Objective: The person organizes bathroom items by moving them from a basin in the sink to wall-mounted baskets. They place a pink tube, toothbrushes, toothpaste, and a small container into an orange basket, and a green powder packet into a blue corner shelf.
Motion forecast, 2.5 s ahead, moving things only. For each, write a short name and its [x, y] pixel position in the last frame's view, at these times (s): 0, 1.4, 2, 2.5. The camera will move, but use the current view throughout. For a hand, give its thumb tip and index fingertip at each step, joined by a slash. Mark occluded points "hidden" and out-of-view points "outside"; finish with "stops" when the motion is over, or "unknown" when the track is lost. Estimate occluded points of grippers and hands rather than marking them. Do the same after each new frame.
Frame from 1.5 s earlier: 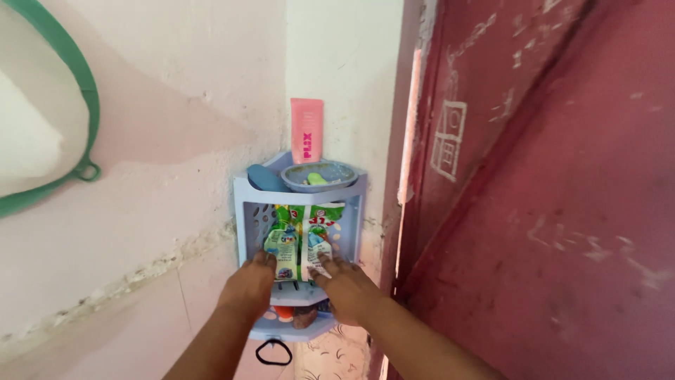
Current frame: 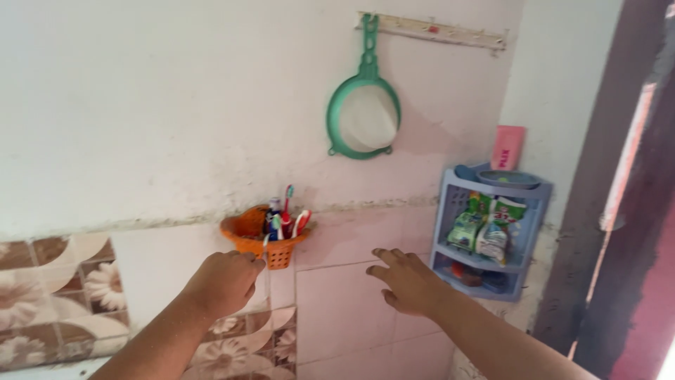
tan plastic mug: hidden outside outside [257, 377]
left hand: [249, 283]/[254, 273] outside outside [229, 359]/[234, 345]
right hand: [388, 294]/[370, 273] outside outside outside/[279, 365]

